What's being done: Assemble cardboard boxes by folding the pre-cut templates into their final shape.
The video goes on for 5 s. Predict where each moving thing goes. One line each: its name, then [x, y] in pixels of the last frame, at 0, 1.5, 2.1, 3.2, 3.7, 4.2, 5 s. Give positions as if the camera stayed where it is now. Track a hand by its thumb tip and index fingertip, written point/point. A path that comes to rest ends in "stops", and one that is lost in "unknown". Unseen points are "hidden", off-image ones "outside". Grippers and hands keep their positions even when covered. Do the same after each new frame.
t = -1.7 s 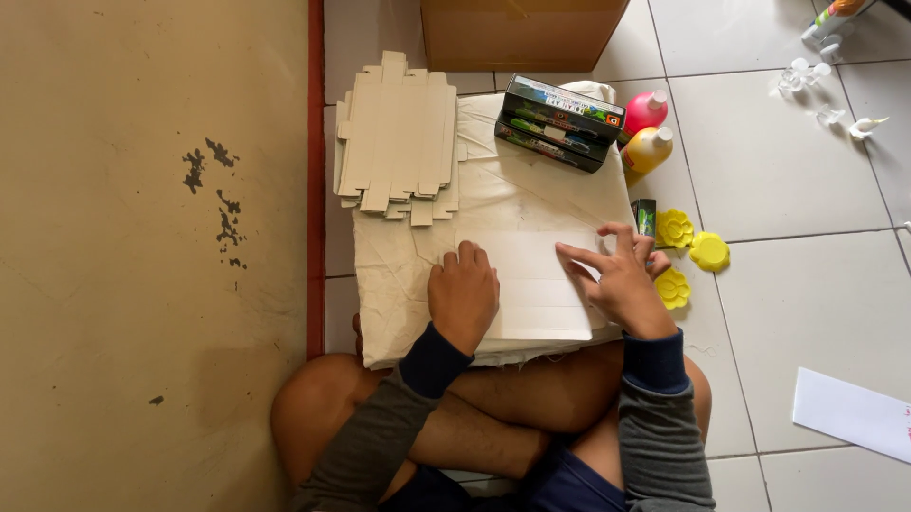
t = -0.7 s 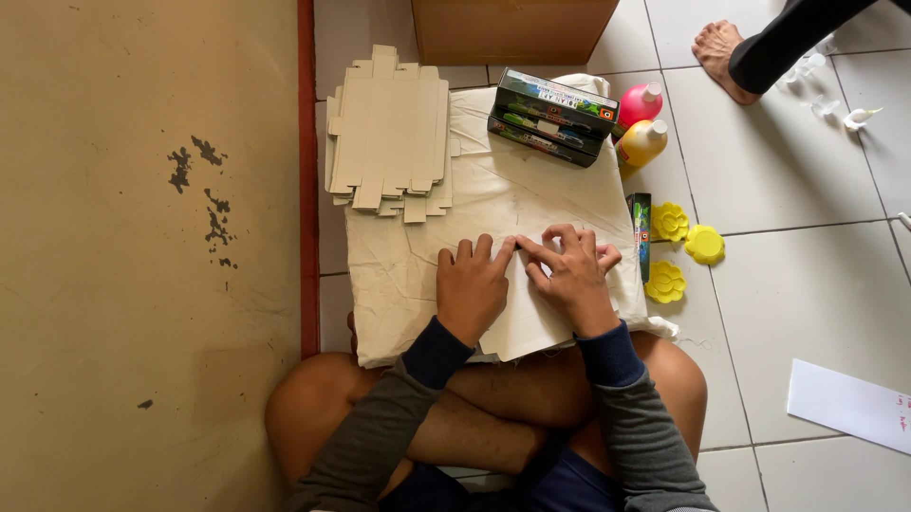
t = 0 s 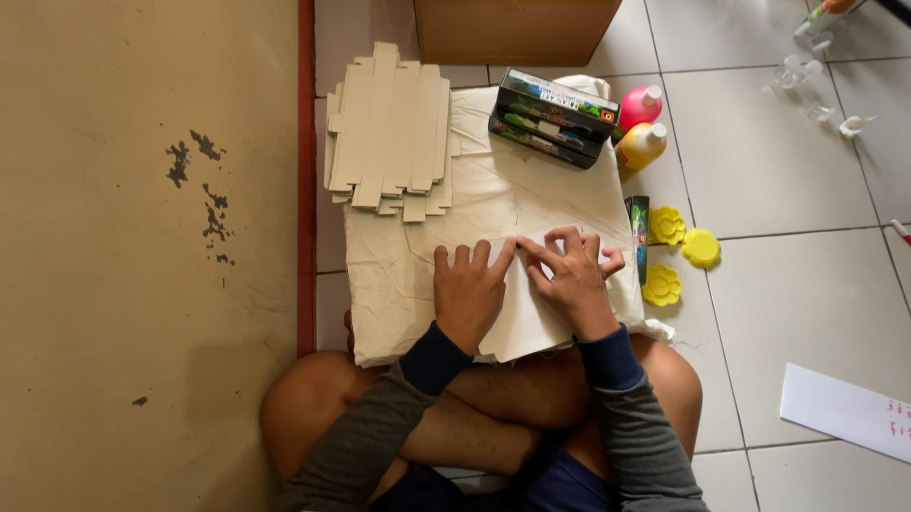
left hand: [492, 277]/[510, 244] [499, 276]/[518, 259] [489, 277]/[482, 272] [491, 260]/[496, 242] stops
right hand: [534, 265]/[522, 242] [537, 258]/[537, 234] [532, 300]/[514, 284] [521, 275]/[507, 234] [516, 269]/[506, 239] stops

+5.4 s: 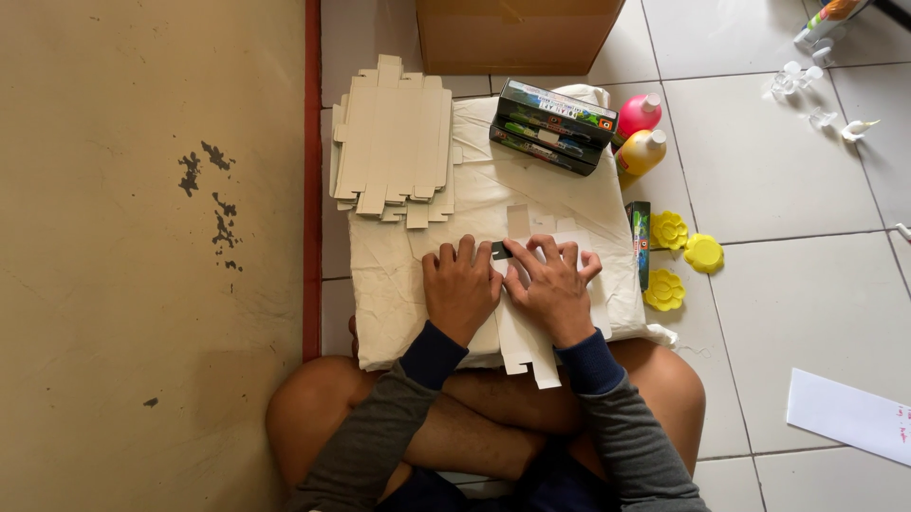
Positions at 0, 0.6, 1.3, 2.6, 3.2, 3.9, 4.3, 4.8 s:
left hand: [490, 271]/[486, 246] [491, 270]/[488, 246] [490, 272]/[491, 248] [493, 270]/[498, 248] [505, 271]/[512, 246] stops
right hand: [514, 269]/[508, 244] [514, 269]/[506, 244] [514, 272]/[506, 243] [528, 269]/[527, 250] [520, 268]/[520, 244] [534, 255]/[527, 237] [535, 255]/[527, 247] [531, 259]/[519, 246]

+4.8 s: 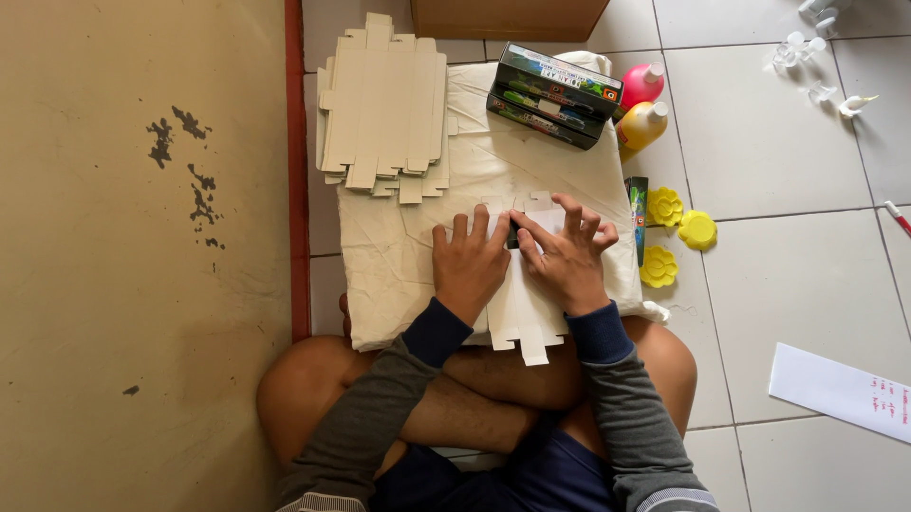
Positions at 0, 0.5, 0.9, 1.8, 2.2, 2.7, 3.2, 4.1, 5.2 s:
white die-cut cardboard box template: [537, 277] [537, 278] [534, 278] [521, 283] [519, 279] [517, 280] [516, 280] [517, 278] [505, 279]
right hand: [525, 231]/[513, 217] [552, 220]/[543, 209] [545, 229]/[546, 208] [527, 235]/[529, 228] [529, 233]/[529, 222] [534, 237]/[526, 226] [535, 233]/[535, 221] [535, 235]/[543, 221] [524, 243]/[526, 224]

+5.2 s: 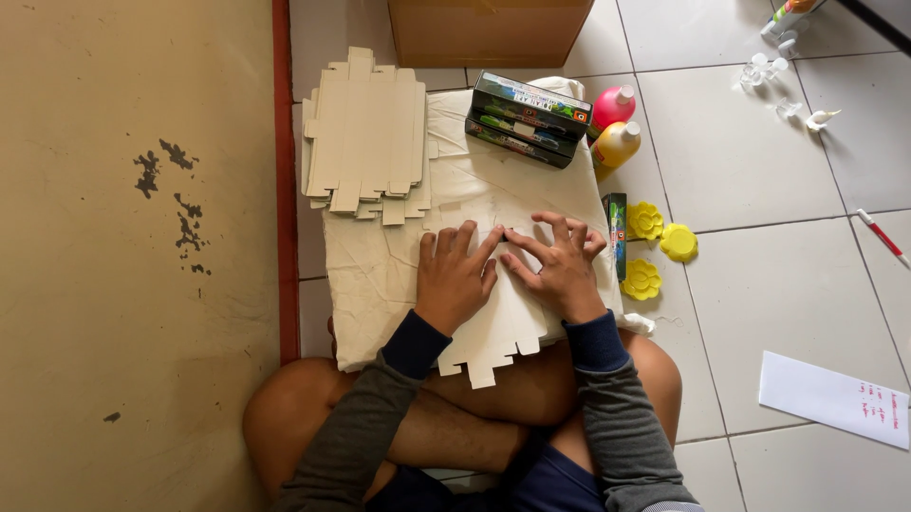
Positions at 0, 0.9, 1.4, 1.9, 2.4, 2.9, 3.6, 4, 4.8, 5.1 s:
white die-cut cardboard box template: [488, 293] [487, 293] [488, 292] [487, 291] [527, 293] [512, 286] [504, 282] stops
left hand: [494, 261]/[497, 232] [494, 263]/[495, 233] [496, 260]/[495, 232] [494, 260]/[498, 231] [486, 264]/[469, 251] [474, 269]/[471, 237] [467, 263]/[484, 237] [469, 268]/[476, 239] [464, 268]/[479, 230] [465, 260]/[485, 230]
right hand: [505, 257]/[507, 239] [502, 251]/[515, 232] [501, 250]/[515, 231] [504, 253]/[523, 236] [522, 267]/[529, 240] [518, 257]/[526, 224] [499, 256]/[497, 236] [519, 249]/[512, 233] [527, 248]/[525, 226] [508, 256]/[502, 231]

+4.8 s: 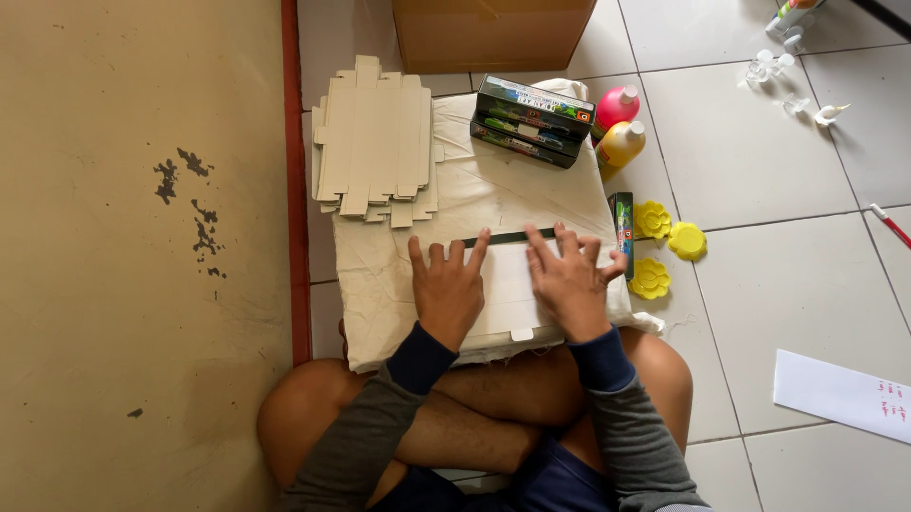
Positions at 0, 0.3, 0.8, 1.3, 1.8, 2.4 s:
white die-cut cardboard box template: [512, 282] [507, 284] [509, 284] [509, 283] [504, 283] [542, 209]
left hand: [469, 271]/[483, 234] [471, 264]/[490, 234] [455, 266]/[468, 241] [455, 261]/[458, 240] [454, 241]/[461, 236] [446, 226]/[450, 214]
right hand: [531, 250]/[529, 229] [513, 259]/[506, 235] [539, 252]/[529, 236] [554, 242]/[549, 234] [541, 250]/[547, 225] [561, 252]/[574, 237]

